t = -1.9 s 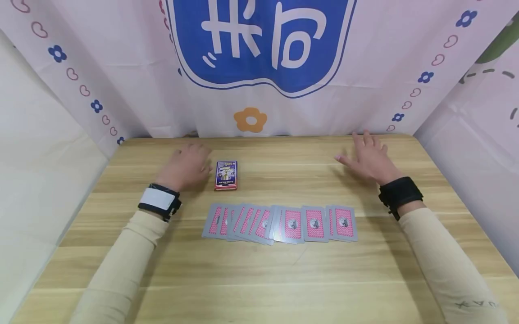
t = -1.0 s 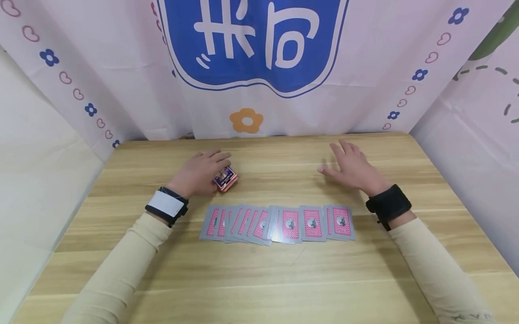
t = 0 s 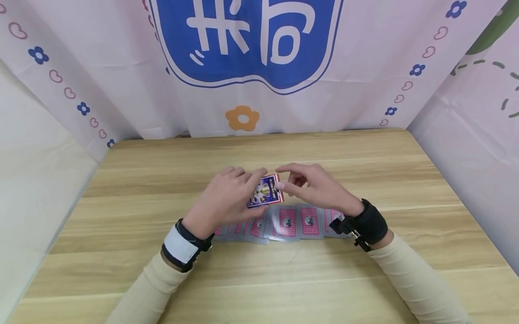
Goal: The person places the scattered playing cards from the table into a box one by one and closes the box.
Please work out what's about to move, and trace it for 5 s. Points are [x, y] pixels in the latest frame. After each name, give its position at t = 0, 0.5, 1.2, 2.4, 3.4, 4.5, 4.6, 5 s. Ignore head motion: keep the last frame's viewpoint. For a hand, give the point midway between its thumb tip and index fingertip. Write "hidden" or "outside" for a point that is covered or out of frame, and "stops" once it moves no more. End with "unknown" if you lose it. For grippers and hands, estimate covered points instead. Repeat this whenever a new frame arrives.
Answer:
pink-backed playing card: [337, 221] [337, 221] [337, 221] [337, 221] [337, 221] [345, 214] [345, 214] [328, 199]
left hand: [259, 191] [264, 194] [258, 188] [263, 185] [268, 195] stops
right hand: [270, 180] [277, 181] [270, 182] [274, 195] [317, 197] [338, 209] [340, 209] [325, 190]

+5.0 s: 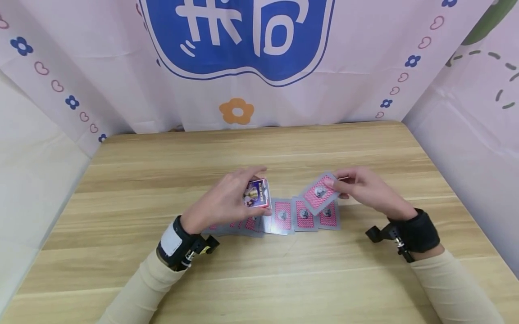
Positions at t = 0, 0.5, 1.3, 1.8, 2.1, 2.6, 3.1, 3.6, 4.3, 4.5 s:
purple playing card box: [254, 193] [257, 196] [259, 197] [264, 200] [262, 200] [268, 204] [270, 206] [262, 198] stops
pink-backed playing card: [321, 193] [294, 189] [290, 190] [280, 198] [278, 197] [284, 203] [286, 205] hidden hidden hidden
left hand: [262, 191] [264, 198] [267, 198] [270, 201] [270, 201] [276, 206] [277, 208] [269, 199] stops
right hand: [319, 184] [298, 187] [290, 187] [281, 198] [285, 193] [278, 201] [278, 202] [305, 184] [318, 201] [321, 203]

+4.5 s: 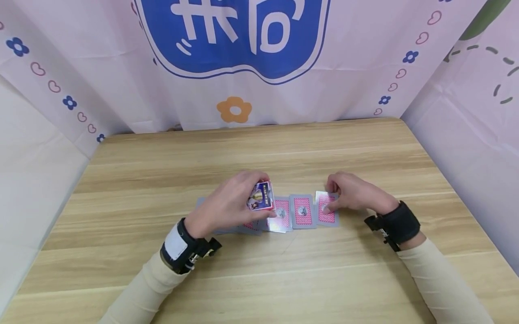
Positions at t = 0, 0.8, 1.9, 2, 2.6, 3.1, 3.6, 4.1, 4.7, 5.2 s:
purple playing card box: [258, 196] [257, 197] [260, 200] [260, 200] [261, 198] [262, 201] [265, 203] [266, 204] [262, 198] [257, 194]
pink-backed playing card: [327, 209] [330, 204] [294, 188] [293, 187] [279, 194] [279, 199] [281, 203] [283, 203] hidden hidden
left hand: [265, 198] [265, 198] [267, 200] [268, 200] [268, 198] [269, 201] [273, 205] [274, 205] [269, 200] [263, 195]
right hand: [319, 201] [326, 199] [292, 183] [290, 184] [289, 184] [282, 197] [276, 200] [275, 202] [286, 194] [292, 205]

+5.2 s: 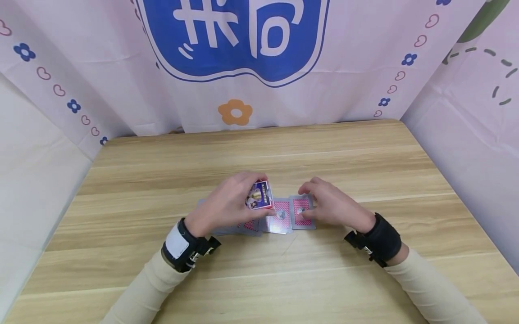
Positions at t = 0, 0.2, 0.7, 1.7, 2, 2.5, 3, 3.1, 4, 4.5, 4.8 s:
purple playing card box: [257, 195] [257, 195] [257, 197] [258, 197] [258, 197] [261, 202] [264, 203] stops
pink-backed playing card: [302, 212] [302, 211] [305, 213] [302, 204] [297, 196] [289, 194] [280, 200] [281, 199] [280, 202] stops
left hand: [263, 196] [263, 196] [263, 197] [264, 198] [264, 199] [266, 203] [269, 204] [269, 204] [271, 204] [274, 206] [275, 207]
right hand: [292, 206] [293, 207] [299, 205] [302, 202] [299, 194] [292, 194] [278, 203] [280, 201] [280, 202] [275, 205] [276, 206]

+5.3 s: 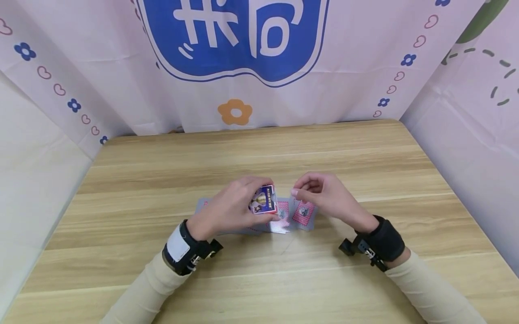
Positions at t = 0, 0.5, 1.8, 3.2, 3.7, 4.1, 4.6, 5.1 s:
pink-backed playing card: [304, 212] [305, 211] [304, 196] [276, 196] [277, 201] [280, 204] [281, 205] hidden
right hand: [286, 194] [300, 200] [302, 197] [286, 191] [279, 201] [275, 204] [274, 205] [291, 196]

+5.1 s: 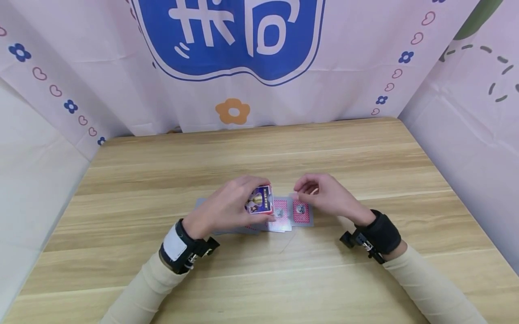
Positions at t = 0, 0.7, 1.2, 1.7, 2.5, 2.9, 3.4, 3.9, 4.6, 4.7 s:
purple playing card box: [257, 200] [256, 200] [257, 200] [257, 200] [257, 201] [257, 199] [258, 200] [261, 203] [265, 208] [264, 208]
pink-backed playing card: [301, 211] [301, 210] [305, 210] [302, 206] [289, 190] [282, 192] [275, 197] [278, 202] [280, 207] [280, 207]
left hand: [265, 201] [263, 201] [264, 202] [264, 202] [264, 202] [264, 200] [264, 200] [268, 205] [272, 210] [272, 211]
right hand: [289, 195] [293, 203] [300, 203] [299, 199] [289, 185] [282, 192] [280, 196] [278, 201] [273, 206] [273, 206]

